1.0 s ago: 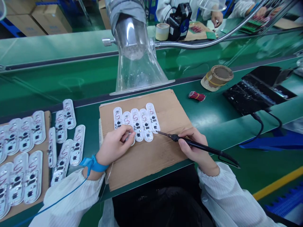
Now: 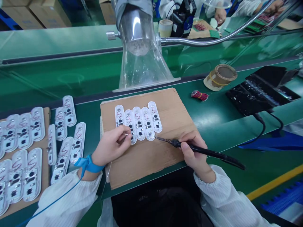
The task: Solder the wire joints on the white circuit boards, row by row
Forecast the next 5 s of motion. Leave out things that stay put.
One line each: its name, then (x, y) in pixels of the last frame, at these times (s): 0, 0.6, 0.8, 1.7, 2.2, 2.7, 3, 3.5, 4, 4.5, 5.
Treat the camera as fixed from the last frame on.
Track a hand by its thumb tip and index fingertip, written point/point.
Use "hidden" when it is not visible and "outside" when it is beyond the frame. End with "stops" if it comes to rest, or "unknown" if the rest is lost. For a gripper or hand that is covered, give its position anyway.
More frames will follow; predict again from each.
black soldering iron: (187, 147) (186, 147) (187, 146) (183, 147) (185, 146) (182, 141) (180, 141) (182, 144) (175, 146) (177, 144) (185, 150)
thin solder wire: (129, 134) (130, 134) (131, 134) (131, 135) (129, 134) (111, 120) (116, 126) (121, 130) (123, 132) (123, 132) (130, 135)
left hand: (129, 134)/(129, 138) (131, 134)/(131, 138) (131, 135)/(131, 138) (131, 135)/(132, 139) (129, 134)/(129, 137) (107, 123)/(109, 121) (113, 126)/(111, 126) (120, 132)/(119, 133) (123, 132)/(122, 134) (122, 133)/(122, 135) (130, 135)/(130, 138)
right hand: (180, 142)/(181, 143) (178, 143)/(179, 144) (179, 142)/(180, 143) (174, 143)/(175, 143) (175, 142)/(176, 141) (174, 141)/(173, 136) (172, 139)/(171, 135) (174, 138)/(173, 140) (166, 141)/(166, 143) (169, 140)/(170, 141) (177, 144)/(177, 145)

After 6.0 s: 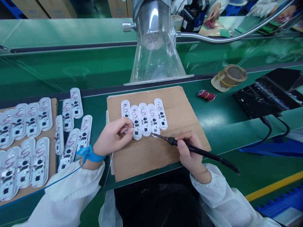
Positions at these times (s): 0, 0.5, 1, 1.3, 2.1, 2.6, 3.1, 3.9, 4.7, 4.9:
black soldering iron: (185, 145) (179, 145) (177, 145) (179, 145) (178, 145) (176, 145) (175, 145) (171, 145) (171, 146) (169, 146)
thin solder wire: (132, 129) (131, 129) (131, 129) (131, 129) (131, 129) (132, 129) (123, 132) (125, 134) stops
left hand: (131, 128)/(131, 131) (130, 127)/(130, 131) (130, 128)/(129, 132) (130, 128)/(129, 132) (130, 128)/(130, 133) (131, 129)/(130, 132) (119, 132)/(118, 134) (121, 134)/(121, 136) stops
right hand: (176, 140)/(175, 141) (169, 141)/(171, 141) (168, 141)/(169, 140) (170, 142)/(171, 141) (170, 141)/(171, 141) (167, 142)/(167, 141) (168, 142)/(167, 139) (163, 142)/(163, 142) (162, 143)/(163, 141) (160, 145)/(161, 142)

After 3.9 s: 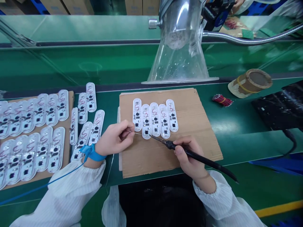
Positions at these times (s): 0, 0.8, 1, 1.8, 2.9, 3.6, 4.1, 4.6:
black soldering iron: (182, 149) (181, 150) (179, 150) (178, 149) (168, 143) (165, 142) stops
thin solder wire: (135, 132) (135, 132) (136, 133) (135, 133) (131, 126) stops
left hand: (132, 132)/(132, 135) (132, 133)/(132, 135) (132, 133)/(132, 135) (131, 133)/(131, 135) (128, 125)/(128, 126) stops
right hand: (173, 146)/(174, 145) (172, 146)/(173, 144) (170, 147)/(171, 145) (170, 148)/(170, 143) (160, 139)/(162, 138) (157, 139)/(159, 138) (157, 138)/(159, 137) (155, 141)/(156, 138)

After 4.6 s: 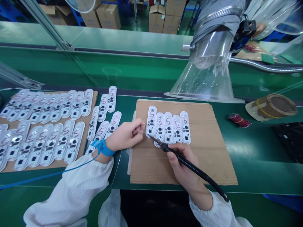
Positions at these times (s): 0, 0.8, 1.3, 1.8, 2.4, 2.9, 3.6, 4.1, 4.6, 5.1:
black soldering iron: (176, 154) (240, 158) (272, 172) (241, 129) (247, 152) (238, 154) (234, 154) (235, 155) (234, 156) (230, 154)
thin solder wire: (143, 132) (128, 139) (125, 125) (110, 149) (78, 178) hidden hidden (97, 182) hidden hidden
brown cardboard sheet: (180, 141) (184, 150) (188, 156) (176, 123) (186, 148) (184, 150) (188, 153) stops
white oval circuit board: (160, 129) (160, 129) (163, 133) (42, 54) stops
white oval circuit board: (168, 128) (168, 128) (175, 133) (60, 48) stops
white oval circuit board: (177, 130) (177, 130) (189, 139) hidden hidden hidden hidden hidden hidden hidden
white oval circuit board: (186, 127) (186, 127) (205, 134) hidden hidden hidden hidden hidden hidden hidden
white oval circuit board: (114, 125) (114, 125) (114, 125) (114, 125) (114, 125) (114, 125) (136, 124) (166, 139) stops
white oval circuit board: (93, 123) (93, 123) (93, 123) (93, 123) (93, 123) (100, 118) (109, 127) (109, 127) (114, 136) (162, 149)
white oval circuit board: (100, 134) (100, 134) (100, 134) (100, 134) (100, 134) (100, 134) (100, 134) (100, 134) (100, 134) (118, 124)
left hand: (140, 132)/(141, 133) (125, 130)/(127, 129) (128, 122)/(131, 123) (137, 93)/(137, 102) (101, 127)/(92, 128) (115, 129)/(102, 126) (134, 124)/(128, 125) (119, 133)/(105, 130) (123, 126)/(118, 123) (119, 128)/(111, 122)
right hand: (168, 151)/(168, 149) (226, 152)/(224, 148) (249, 164)/(252, 159) (228, 122)/(231, 118) (228, 146)/(229, 144) (218, 148)/(220, 143) (216, 150)/(221, 143) (217, 152)/(221, 143) (217, 152)/(220, 144) (213, 150)/(218, 142)

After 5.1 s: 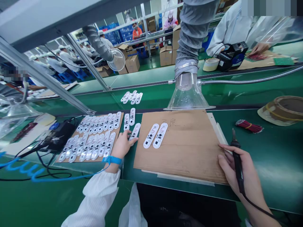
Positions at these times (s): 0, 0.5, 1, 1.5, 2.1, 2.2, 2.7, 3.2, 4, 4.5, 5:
black soldering iron: (237, 159) (235, 158) (233, 158) (228, 158) (182, 147) (183, 151) (189, 152) (185, 152) (215, 154) (233, 154) (225, 155)
thin solder wire: hidden hidden (123, 167) (123, 172) (123, 181) (129, 174) (156, 147) (174, 154) (150, 138) (164, 129) (169, 137)
white oval circuit board: (160, 136) (160, 136) (160, 136) (160, 136) (176, 134) (176, 135) (186, 139) (186, 137) (189, 142) stops
white oval circuit board: (151, 136) (151, 136) (151, 136) (151, 136) (170, 138) (170, 139) (179, 141) (178, 136) (181, 140) stops
white oval circuit board: (135, 132) (150, 138) (166, 144) (166, 144) (166, 144) (166, 144) (166, 144) (171, 136) (173, 141) stops
white oval circuit board: (132, 117) (132, 117) (133, 114) (166, 138) stops
white oval circuit board: (126, 122) (126, 122) (126, 123) (126, 124) (135, 139) (142, 145) (157, 139) stops
left hand: (136, 138)/(131, 134) (151, 139)/(147, 139) (136, 117)/(131, 118) (136, 131)/(135, 134) (135, 140)/(131, 141) (142, 144)/(138, 146) (159, 145)/(159, 137) (171, 150)/(177, 151) (148, 135)/(148, 141) (164, 130)/(162, 132) (168, 137)/(165, 139)
right hand: (217, 155)/(223, 148) (216, 156)/(222, 149) (216, 156)/(220, 148) (212, 156)/(214, 149) (175, 149)/(174, 142) (175, 152)/(174, 144) (175, 155)/(179, 146) (175, 153)/(176, 153) (206, 150)/(208, 142) (225, 146)/(223, 151) (216, 148)/(216, 151)

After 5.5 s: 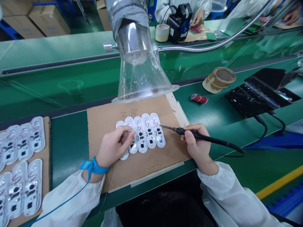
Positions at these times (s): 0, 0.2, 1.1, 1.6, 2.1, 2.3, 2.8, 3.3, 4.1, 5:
black soldering iron: (192, 134) (190, 135) (190, 132) (180, 133) (180, 133) (176, 134) (177, 136) (170, 137) (167, 138) (160, 136)
thin solder wire: (134, 131) (135, 131) (122, 126) (127, 127) (127, 127) (128, 128) (120, 129) (123, 130) (123, 131) (112, 131)
left hand: (132, 133)/(131, 136) (132, 133)/(131, 136) (122, 127)/(122, 129) (127, 128)/(127, 130) (127, 128)/(127, 131) (128, 128)/(127, 132) (121, 130)/(121, 133) (123, 131)/(122, 136) (122, 132)/(122, 136) (112, 131)/(111, 133)
right hand: (184, 130)/(183, 131) (181, 131)/(181, 131) (182, 127)/(181, 130) (170, 129)/(172, 132) (170, 129)/(171, 132) (166, 130)/(168, 132) (167, 131)/(168, 133) (160, 133)/(162, 135) (157, 134)/(159, 135) (151, 132)/(153, 134)

